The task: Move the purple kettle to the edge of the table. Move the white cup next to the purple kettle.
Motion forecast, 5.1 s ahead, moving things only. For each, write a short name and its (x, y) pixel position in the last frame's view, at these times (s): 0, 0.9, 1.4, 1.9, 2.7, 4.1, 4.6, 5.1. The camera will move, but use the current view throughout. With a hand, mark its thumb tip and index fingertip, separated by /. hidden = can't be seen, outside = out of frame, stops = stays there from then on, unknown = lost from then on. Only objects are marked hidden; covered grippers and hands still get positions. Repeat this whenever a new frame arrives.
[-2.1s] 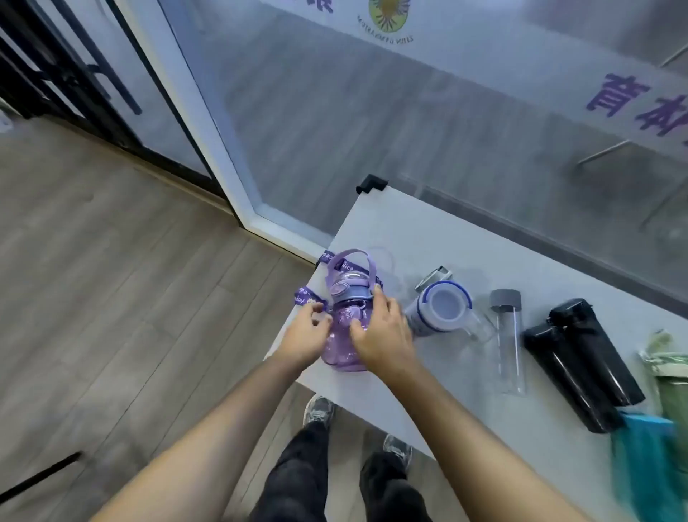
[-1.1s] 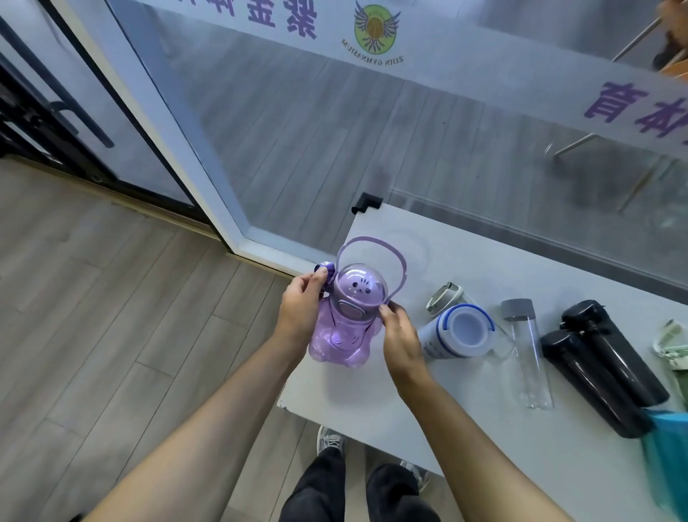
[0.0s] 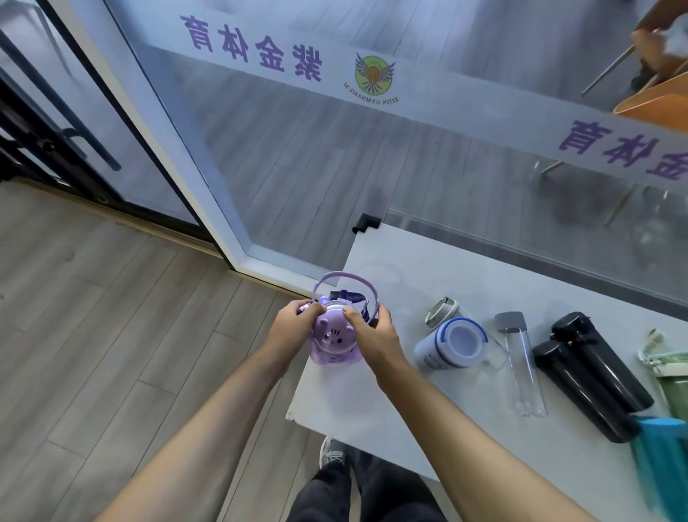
purple kettle: (334, 332) (396, 241) (396, 230) stops
cream cup with olive lid: (443, 313) (443, 313) (443, 313) (443, 313) (443, 313) (479, 257) (473, 236) (481, 238)
white cup with blue handle: (451, 346) (451, 346) (451, 346) (451, 346) (455, 344) (463, 340) stops
left hand: (323, 306)/(323, 309) (393, 217)/(390, 215) (393, 199)/(386, 199) (384, 199)/(363, 196) (454, 374)/(453, 324) (487, 363)/(463, 312) (484, 358)/(463, 308) (485, 357)/(464, 307)
right hand: (347, 306)/(363, 301) (414, 218)/(423, 218) (421, 208)/(420, 213) (436, 208)/(434, 213) (487, 356)/(480, 339) (460, 253)/(474, 231) (457, 245)/(478, 219) (467, 243)/(497, 219)

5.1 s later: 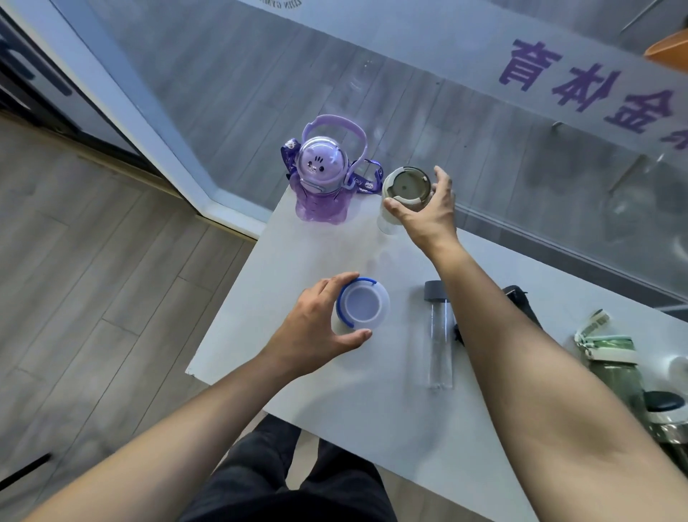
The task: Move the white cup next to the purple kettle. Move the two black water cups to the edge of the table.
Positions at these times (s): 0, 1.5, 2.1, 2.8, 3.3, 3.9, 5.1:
cream cup with olive lid: (403, 196) (424, 194) (414, 198) (401, 201) stops
white cup with blue handle: (361, 306) (470, 230) (479, 225) (474, 230) stops
black water cup with strap: (520, 303) (520, 303) (520, 303) (520, 303) (541, 328) (553, 310) (556, 261)
left hand: (369, 333)/(358, 275) (415, 222)/(425, 185) (415, 216)/(427, 177) (416, 245)/(424, 204) (479, 364)/(493, 330) (473, 370)/(488, 334) (475, 370)/(489, 335)
right hand: (389, 201)/(433, 174) (469, 250)/(504, 217) (474, 240)/(506, 207) (501, 262)/(534, 237) (539, 340)/(552, 322) (531, 289)/(562, 268) (549, 278)/(603, 243)

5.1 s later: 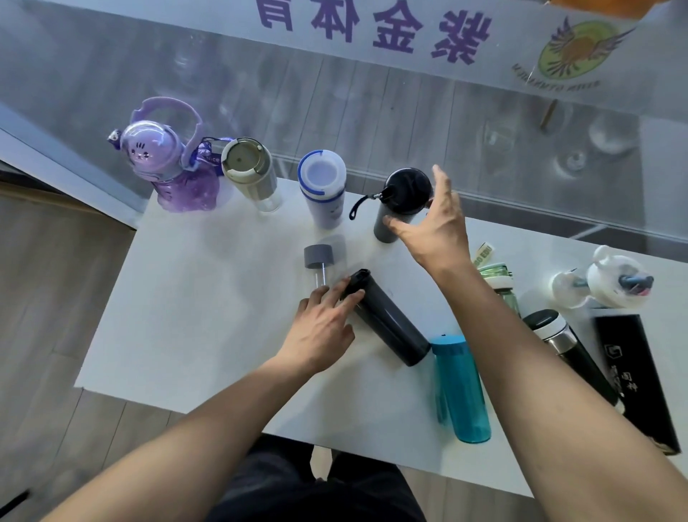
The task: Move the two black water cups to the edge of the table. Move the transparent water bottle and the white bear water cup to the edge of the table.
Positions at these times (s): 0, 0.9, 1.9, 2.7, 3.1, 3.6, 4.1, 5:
black water cup: (387, 317) (415, 290) (468, 222) (473, 216) stops
transparent bottle with gray cap: (321, 280) (321, 280) (321, 280) (338, 294) (421, 305) (596, 300) (613, 257) (577, 227)
left hand: (345, 326)/(358, 289) (322, 311)/(334, 281) (338, 320)/(338, 286) (351, 315)/(313, 275) (401, 343)/(401, 292) (496, 323)/(499, 273) (502, 312)/(487, 267) (490, 319)/(467, 293)
right hand: (391, 221)/(437, 175) (394, 290)/(435, 259) (456, 237)/(492, 201) (477, 303)/(511, 269) (445, 316)/(469, 275) (629, 298)/(677, 272) (640, 257)/outside (594, 232)/(630, 193)

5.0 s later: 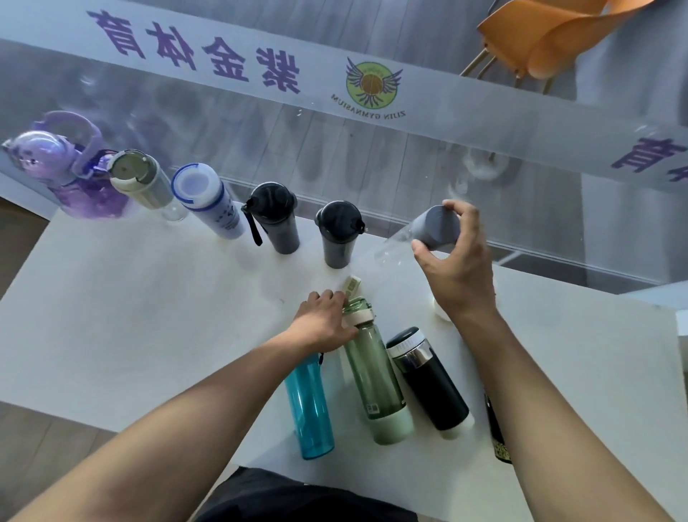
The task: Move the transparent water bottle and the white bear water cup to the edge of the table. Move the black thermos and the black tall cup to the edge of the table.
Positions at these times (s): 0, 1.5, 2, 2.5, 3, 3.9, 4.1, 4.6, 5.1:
transparent bottle with gray cap: (414, 239) (398, 244) stops
white bear water cup: (441, 306) (441, 306) (469, 291) (456, 266) stops
black thermos with silver band: (430, 382) (430, 382) (430, 382) (430, 382) (430, 382) (512, 354) (554, 317) (545, 288) (538, 281)
left hand: (354, 326)/(343, 301) (373, 263)/(378, 215) (389, 291)/(404, 245) (375, 304)/(385, 261) (364, 363)/(369, 325) (373, 383)/(373, 339) (382, 381)/(377, 336) (395, 378)/(385, 336) (397, 378)/(386, 335)
right hand: (415, 243)/(442, 209) (459, 280)/(505, 242) (451, 304)/(484, 270) (444, 281)/(473, 248) (434, 316)/(481, 289) (491, 362)/(541, 338) (532, 324)/(582, 299) (525, 299)/(562, 268) (523, 293)/(557, 262)

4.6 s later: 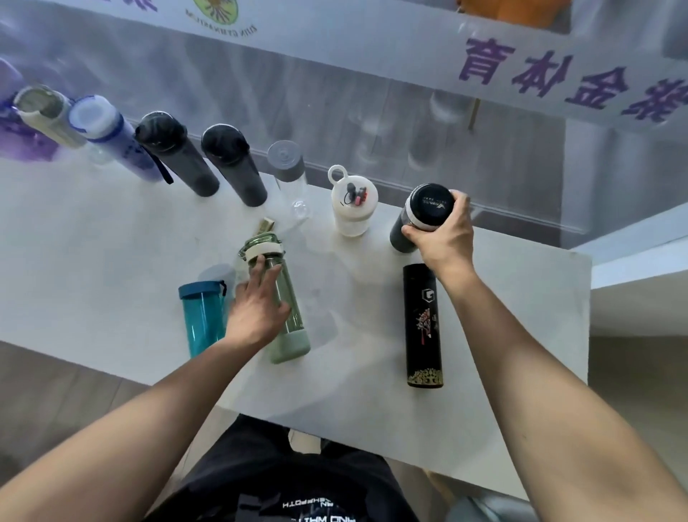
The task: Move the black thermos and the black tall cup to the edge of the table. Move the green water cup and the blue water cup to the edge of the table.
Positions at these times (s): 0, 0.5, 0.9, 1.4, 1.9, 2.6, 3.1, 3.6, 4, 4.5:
tall black cup with gold pattern: (423, 325) (423, 325) (423, 325) (445, 326) (478, 277) (495, 226) stops
left hand: (283, 305)/(277, 266) (285, 305)/(279, 266) (285, 304)/(278, 266) (313, 304)/(313, 269) (416, 249)/(435, 203) (410, 258)/(432, 208) (412, 261)/(433, 210) (299, 304)/(302, 267) (227, 335)/(226, 305) (212, 322)/(217, 298)
right hand: (403, 228)/(441, 198) (404, 222)/(439, 192) (405, 224)/(438, 191) (423, 290)/(465, 274) (464, 275)/(500, 264) (475, 240)/(509, 224) (471, 244)/(507, 227) (366, 302)/(377, 289) (246, 263)/(278, 237) (255, 277)/(295, 241)

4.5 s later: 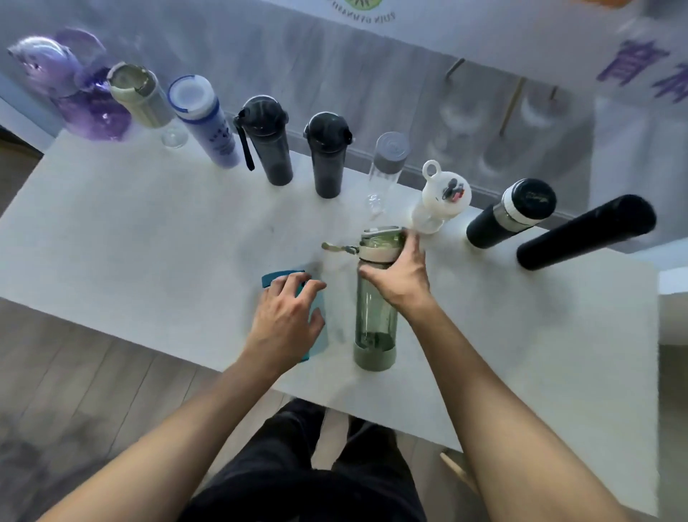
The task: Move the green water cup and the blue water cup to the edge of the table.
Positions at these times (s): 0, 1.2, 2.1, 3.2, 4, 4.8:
green water bottle: (378, 299) outside (671, 257) stops
teal blue water cup: (285, 296) (285, 296) (285, 296) (340, 304) (644, 372) outside
left hand: (316, 311)/(318, 286) (540, 323)/(543, 301) (487, 307)/(486, 284) (344, 346)/(363, 297) (601, 412)/(646, 410) (619, 340)/(618, 321)
right hand: (359, 267)/(395, 234) (685, 255)/outside (615, 295)/(658, 292) (410, 328)/(417, 294) (663, 378)/(687, 353) outside

